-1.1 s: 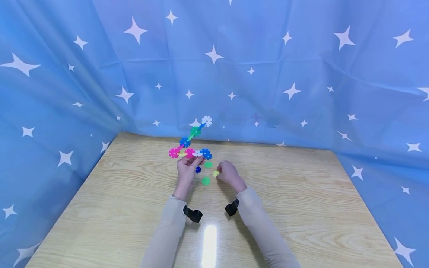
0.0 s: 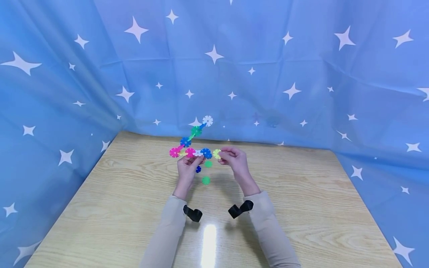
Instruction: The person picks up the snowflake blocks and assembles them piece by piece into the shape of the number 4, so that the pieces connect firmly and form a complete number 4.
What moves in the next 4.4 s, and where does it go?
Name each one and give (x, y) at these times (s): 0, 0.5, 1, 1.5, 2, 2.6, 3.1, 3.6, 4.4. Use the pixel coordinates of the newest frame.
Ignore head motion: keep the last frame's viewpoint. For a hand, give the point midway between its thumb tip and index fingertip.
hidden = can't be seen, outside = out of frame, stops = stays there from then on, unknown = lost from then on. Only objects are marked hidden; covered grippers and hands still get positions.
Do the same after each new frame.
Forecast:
yellow snowflake block: (217, 154) (214, 155) (211, 154) stops
green snowflake block: (206, 181) (206, 181) (206, 181) (206, 181) (206, 180) (207, 176) (216, 155) stops
right hand: (225, 151) (221, 153) (218, 152) (212, 174) (210, 181) (215, 173) (224, 156) stops

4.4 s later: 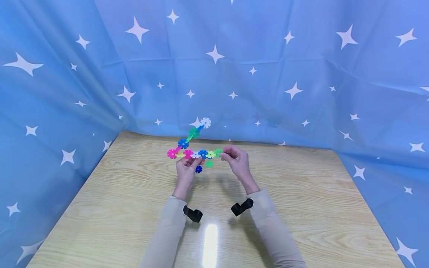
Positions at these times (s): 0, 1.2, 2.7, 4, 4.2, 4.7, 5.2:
yellow snowflake block: (211, 154) (210, 154) (213, 150) (203, 146) stops
green snowflake block: (219, 153) (215, 153) (219, 149) (210, 144) stops
left hand: (207, 157) (205, 157) (209, 152) (199, 154) (198, 153) stops
right hand: (226, 153) (224, 154) (228, 147) (214, 162) (214, 166) (216, 166) (216, 158)

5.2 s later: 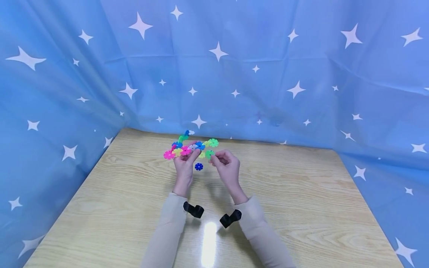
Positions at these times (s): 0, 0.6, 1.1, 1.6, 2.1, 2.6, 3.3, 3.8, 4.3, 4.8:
dark blue snowflake block: (199, 167) (199, 167) (199, 167) (199, 167) (199, 167) (200, 166) (200, 168) (205, 165) (208, 163) (207, 161)
right hand: (218, 156) (214, 156) (213, 156) (214, 156) (214, 160) (204, 167) (206, 167) (211, 164) (215, 163) (213, 161)

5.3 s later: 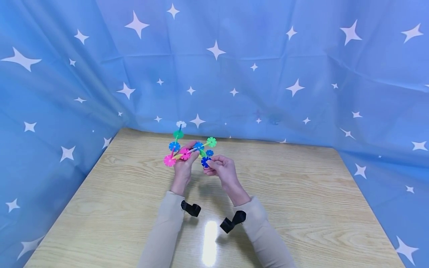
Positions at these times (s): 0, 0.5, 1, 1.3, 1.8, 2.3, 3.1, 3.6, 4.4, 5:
yellow snowflake block: (205, 144) (207, 146) (210, 144) (214, 145) (211, 145) (209, 143) (209, 144) (209, 145) (207, 146) (213, 148)
green snowflake block: (211, 142) (214, 144) (218, 142) (221, 144) (218, 143) (217, 141) (217, 143) (217, 144) (215, 145) (220, 147)
yellow snowflake block: hidden hidden hidden hidden hidden hidden hidden hidden (214, 151) (218, 137)
right hand: (213, 161) (211, 161) (212, 161) (215, 161) (213, 164) (214, 153) (206, 158) (208, 160) (222, 148) (224, 132)

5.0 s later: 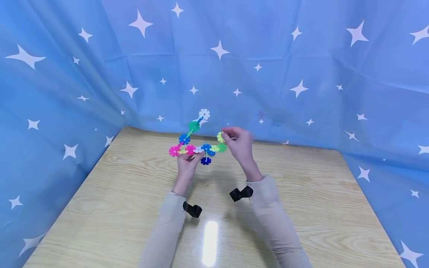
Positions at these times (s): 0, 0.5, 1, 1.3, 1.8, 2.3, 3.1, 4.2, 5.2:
yellow snowflake block: (221, 137) (210, 141) (208, 142) (209, 141) (207, 141) (209, 142) (210, 144) (203, 142) (199, 139)
right hand: (227, 132) (216, 137) (215, 138) (215, 138) (212, 140) (212, 141) (214, 146) (225, 135) (215, 153)

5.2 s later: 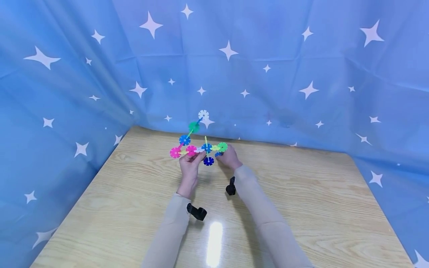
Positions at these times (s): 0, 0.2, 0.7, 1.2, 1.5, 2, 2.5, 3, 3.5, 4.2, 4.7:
multicolored snowflake block assembly: (195, 143) (196, 143) (197, 144) (199, 144) (202, 145) (206, 145) (206, 146) (206, 145) (207, 145) (205, 145) (209, 148)
yellow snowflake block: (215, 148) (216, 148) (217, 149) (219, 150) (222, 151) (225, 153) (225, 153) (224, 157) (224, 158) (224, 155) hidden
green snowflake block: (223, 147) (224, 147) (225, 149) (227, 149) (229, 150) (232, 152) (231, 153) (231, 158) (230, 159) (231, 156) (236, 154)
green snowflake block: (208, 155) (209, 155) (210, 156) (211, 156) (214, 157) (217, 159) (217, 160) (215, 161) (215, 161) (216, 160) (220, 162)
dark blue snowflake block: (208, 161) (210, 162) (210, 162) (212, 162) (214, 163) (217, 165) (217, 166) (214, 167) (213, 167) (216, 166) (220, 169)
yellow snowflake block: (206, 140) (207, 140) (208, 141) (210, 141) (213, 142) (218, 144) (218, 146) (219, 147) (219, 148) (217, 147) (221, 148)
blue snowflake block: (219, 155) (219, 156) (222, 156) (233, 137) (228, 134) (221, 136) (218, 138) (219, 140) (221, 141) (217, 140) (221, 141)
left hand: (209, 152) (210, 152) (210, 153) (212, 154) (215, 155) (220, 156) (221, 156) (219, 156) (219, 157) (218, 156) (223, 157)
right hand: (222, 154) (222, 156) (231, 153) (240, 134) (236, 131) (229, 132) (225, 136) (227, 139) (228, 140) (224, 136) (232, 153)

